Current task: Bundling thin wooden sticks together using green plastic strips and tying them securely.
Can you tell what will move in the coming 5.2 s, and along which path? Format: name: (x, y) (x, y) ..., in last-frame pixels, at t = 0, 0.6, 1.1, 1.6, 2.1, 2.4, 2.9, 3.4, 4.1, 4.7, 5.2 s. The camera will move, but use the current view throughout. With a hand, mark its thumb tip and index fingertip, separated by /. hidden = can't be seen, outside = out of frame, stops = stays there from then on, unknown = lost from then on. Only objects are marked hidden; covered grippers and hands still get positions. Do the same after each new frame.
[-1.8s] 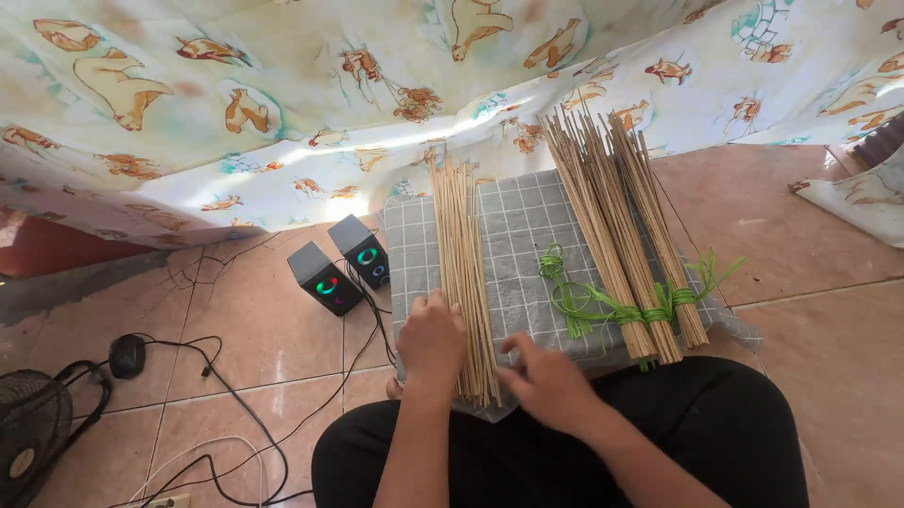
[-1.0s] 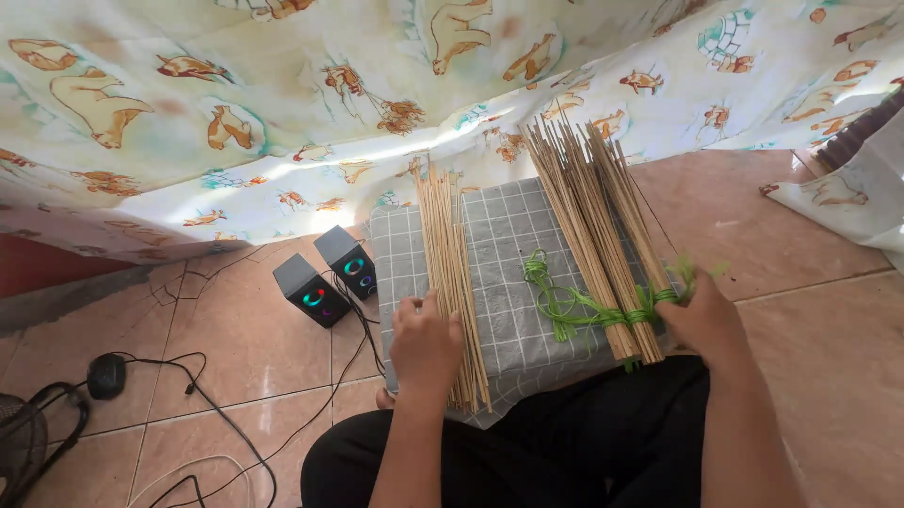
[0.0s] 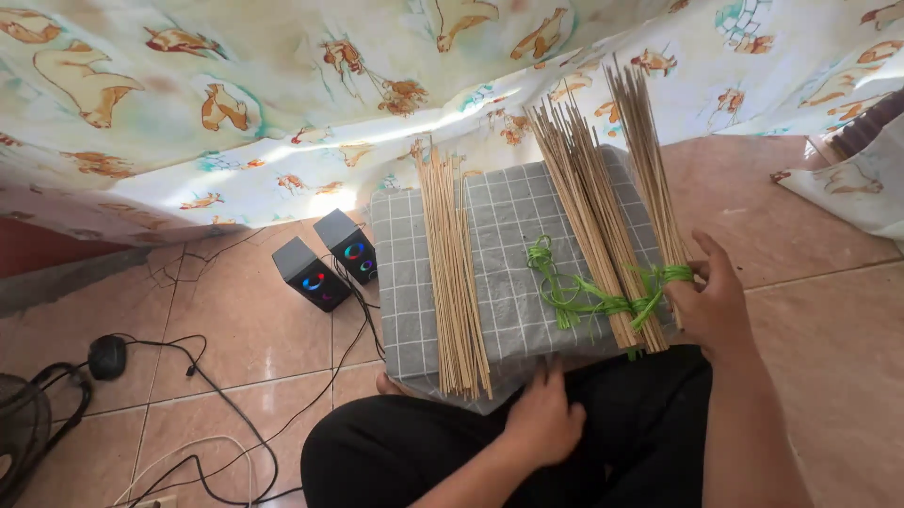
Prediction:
bundle of thin wooden sticks: (657, 200) (657, 203) (505, 238) (400, 272) (411, 257) (408, 253) (398, 255) (395, 263) (418, 251) (404, 273) (377, 276)
green plastic strip: (677, 274) (680, 282) (609, 332) (472, 372) (479, 380) (483, 375) (480, 378) (483, 377) (485, 384) (508, 379) (527, 370)
left hand: (575, 409)/(551, 358) (575, 408)/(554, 357) (536, 328)/(522, 293) (449, 295)/(457, 298) (452, 296)/(455, 283) (455, 295)/(455, 284) (445, 290)/(454, 308) (436, 291)/(449, 306) (469, 303)/(470, 284) (468, 302)/(471, 294) (465, 298)/(470, 304)
right hand: (676, 288)/(694, 237) (681, 297)/(690, 243) (608, 367)/(599, 278) (561, 347)/(572, 286) (509, 393)/(503, 389) (514, 389)/(503, 370) (511, 385)/(506, 380) (513, 386)/(508, 361) (536, 406)/(552, 423) (547, 317)/(490, 345) (491, 383)/(509, 341)

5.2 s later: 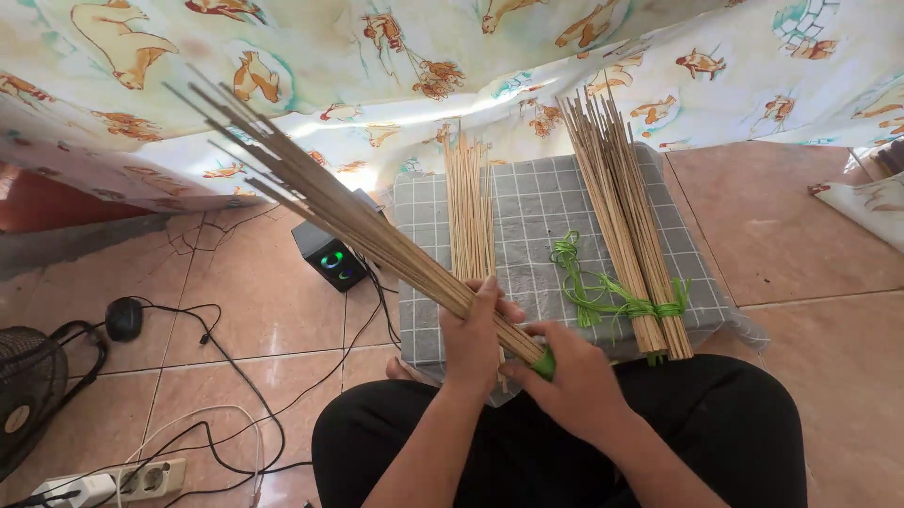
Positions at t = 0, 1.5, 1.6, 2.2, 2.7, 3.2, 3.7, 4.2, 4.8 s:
bundle of thin wooden sticks: (403, 257) (445, 259) (429, 253) (435, 247) hidden hidden hidden hidden hidden
bundle of thin wooden sticks: (641, 237) (641, 237) (641, 237) (641, 237) (641, 237) (641, 237) (642, 237) (654, 233) (665, 233)
green plastic strip: (544, 364) (587, 275) stops
green plastic strip: (670, 308) (670, 308) (670, 308) (670, 308) (670, 308) (670, 308) (657, 308) (673, 310) (737, 339)
left hand: (489, 286)/(494, 293) (474, 284)/(476, 277) (453, 273)/(455, 266) (443, 281)/(409, 257) (438, 283)/(426, 281) (435, 283)/(422, 263) (441, 289)/(429, 277) (434, 285)/(423, 277) (470, 263)/(453, 245)
right hand: (507, 373)/(528, 334) (486, 389)/(500, 320) (500, 369)/(514, 308) (529, 344)/(530, 302) (528, 348)/(522, 314) (700, 287)/(705, 259) (663, 312)/(681, 275) (686, 306)/(695, 267) (711, 358)/(721, 287)

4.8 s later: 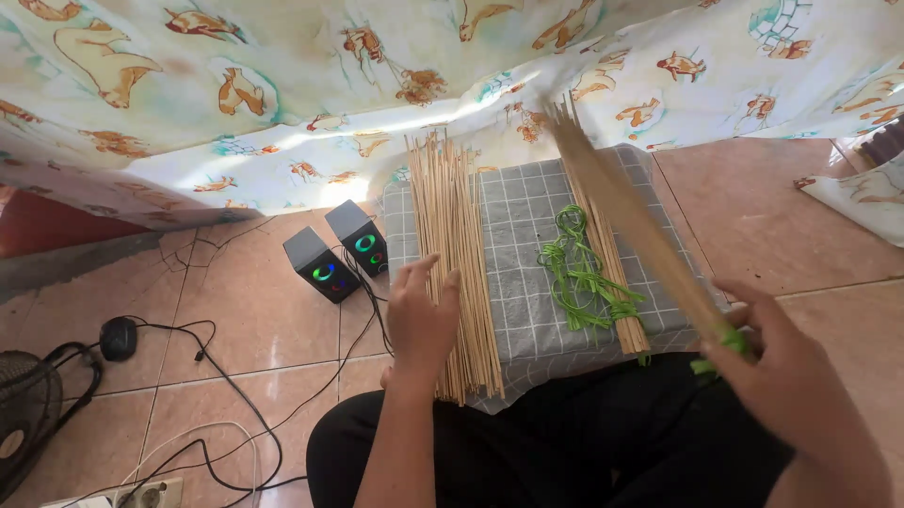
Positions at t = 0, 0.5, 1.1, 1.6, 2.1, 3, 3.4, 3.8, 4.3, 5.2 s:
bundle of thin wooden sticks: (650, 243) (405, 237) (391, 241) (390, 238) (354, 233) (405, 264) (396, 264) (387, 274) (369, 242) (386, 267)
green plastic strip: (730, 346) (528, 384) (495, 384) (497, 381) (497, 376) (498, 380) (508, 372) (503, 388) (519, 365) (540, 377)
left hand: (461, 275)/(443, 257) (477, 296)/(480, 279) (465, 290)/(464, 270) (466, 289)/(463, 270) (463, 290)/(454, 276) (469, 290)/(465, 274) (462, 305)/(458, 275) (451, 311)/(461, 275) (470, 295)/(472, 272) (470, 294)/(494, 306)
right hand: (708, 363)/(715, 291) (526, 405)/(521, 335) (529, 389)/(527, 388) (524, 390)/(518, 383) (532, 382)/(526, 377) (533, 392)/(553, 410) (603, 324)/(549, 290) (530, 383)/(497, 356) (570, 372)/(569, 352) (539, 382)/(520, 354)

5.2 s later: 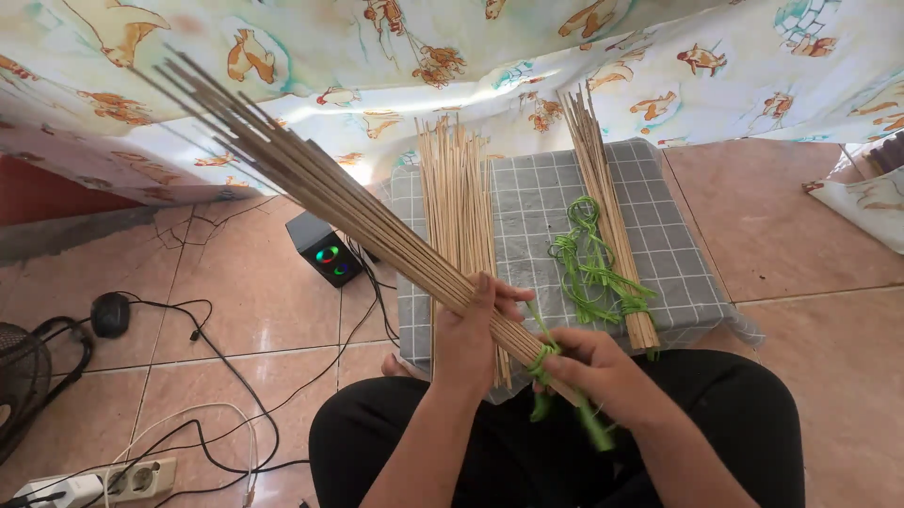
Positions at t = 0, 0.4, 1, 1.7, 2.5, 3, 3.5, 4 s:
bundle of thin wooden sticks: (395, 247) (394, 244) (289, 256) (509, 257) (491, 251) hidden hidden hidden
green plastic strip: (547, 364) (565, 360) (633, 275) (596, 286) stops
green plastic strip: (633, 301) (633, 301) (633, 301) (633, 301) (633, 301) (633, 301) (630, 295) (657, 294)
pile of loose wooden sticks: (460, 233) (460, 233) (460, 233) (460, 233) (477, 241) (486, 244) (492, 237) (492, 237)
left hand: (481, 278)/(504, 291) (495, 279)/(510, 295) (395, 266)/(414, 287) (548, 303)/(536, 299) (492, 278)/(460, 252) (512, 304)/(497, 263) (517, 312)/(503, 273) (517, 317)/(494, 272)
right hand: (545, 369)/(526, 340) (529, 372)/(524, 320) (588, 242)/(603, 242) (510, 382)/(505, 376) (509, 329)/(525, 293) (529, 309)/(525, 287) (636, 294)/(644, 279) (645, 295)/(668, 279)

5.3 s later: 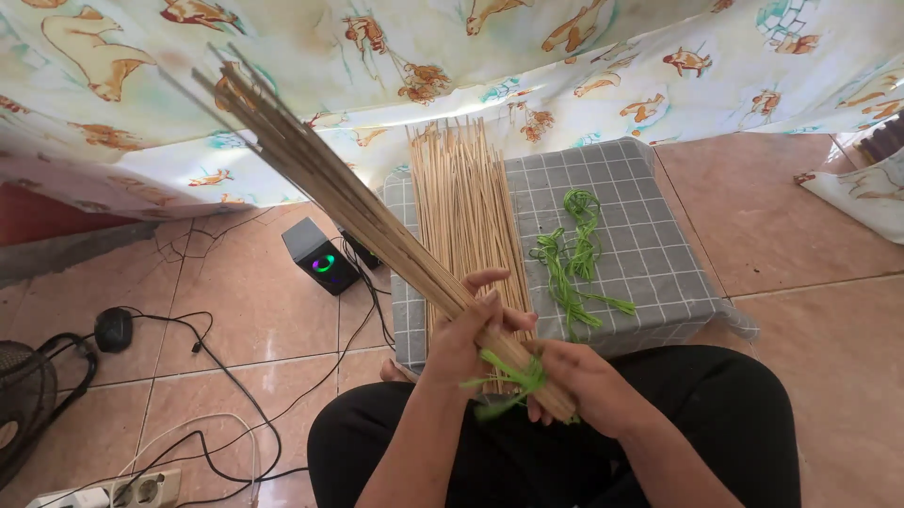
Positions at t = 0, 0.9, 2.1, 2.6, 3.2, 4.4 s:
bundle of thin wooden sticks: (395, 247) (399, 240) (411, 233) (388, 249) (407, 236) (403, 254)
green plastic strip: (523, 377) (502, 375) (500, 386) (513, 375) (524, 405) (649, 260)
left hand: (491, 295)/(500, 266) (465, 282)/(470, 244) (464, 279)/(475, 253) (461, 301)/(470, 270) (489, 326)/(519, 297) (488, 299)/(490, 288)
right hand: (539, 373)/(514, 354) (535, 380)/(531, 370) (552, 395)/(572, 404) (607, 298)/(543, 286) (540, 376)/(488, 390) (612, 212)/(632, 201)

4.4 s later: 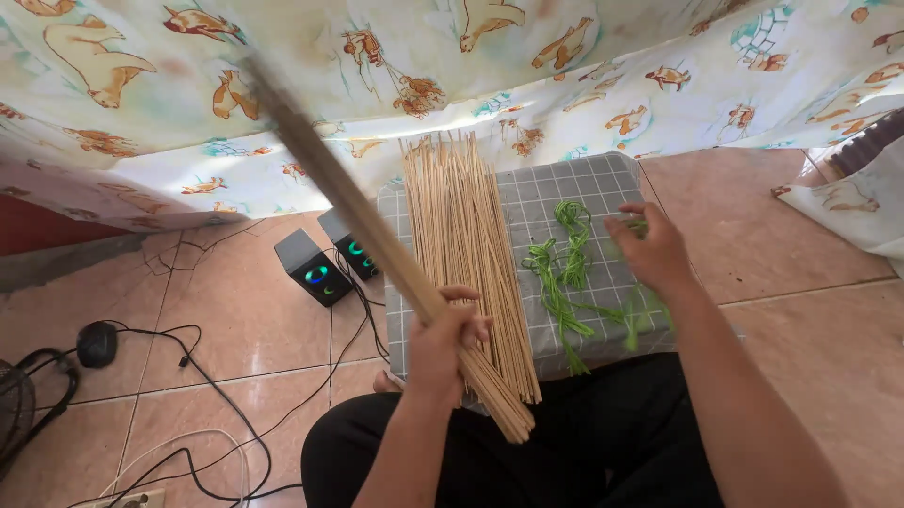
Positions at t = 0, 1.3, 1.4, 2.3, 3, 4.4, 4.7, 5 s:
bundle of thin wooden sticks: (395, 264) (517, 261) (515, 261) (498, 268) hidden hidden hidden hidden
left hand: (480, 309)/(481, 297) (498, 304)/(478, 278) (502, 308)/(479, 284) (480, 317)/(488, 294) (488, 316)/(482, 287) (439, 295)/(411, 271) (445, 302)/(412, 310) (442, 309)/(415, 298)
right hand: (599, 221)/(618, 211) (527, 363)/(523, 347) (522, 354)/(517, 333) (524, 329)/(528, 302) (513, 326)/(523, 300) unknown

